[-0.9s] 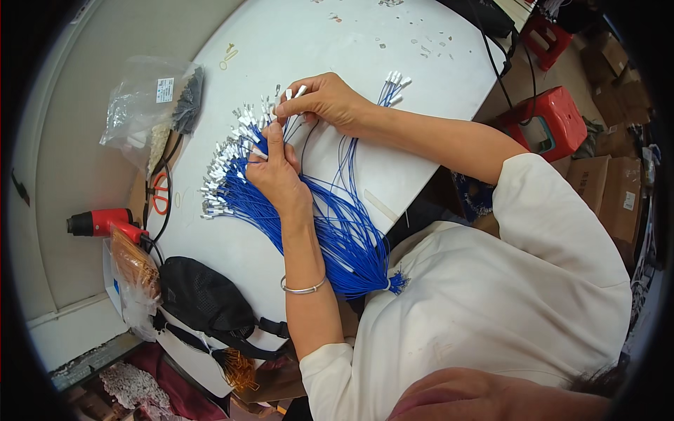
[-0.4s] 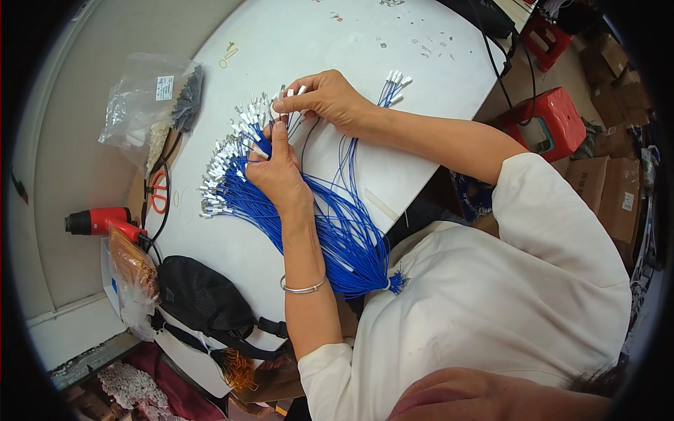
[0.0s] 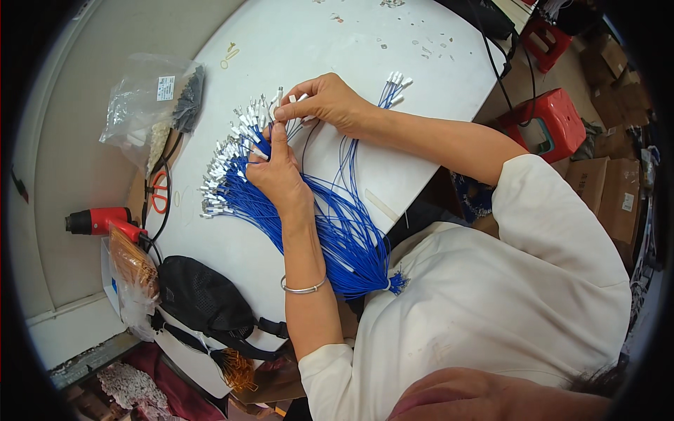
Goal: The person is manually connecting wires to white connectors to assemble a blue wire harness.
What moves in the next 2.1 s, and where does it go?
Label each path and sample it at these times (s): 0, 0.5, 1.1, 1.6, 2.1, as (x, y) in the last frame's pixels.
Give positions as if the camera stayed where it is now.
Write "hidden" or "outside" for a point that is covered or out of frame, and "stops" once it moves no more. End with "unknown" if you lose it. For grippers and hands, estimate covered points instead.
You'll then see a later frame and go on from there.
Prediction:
blue wire with white connector: (279, 109) (284, 108) (283, 109) (290, 104) (292, 102)

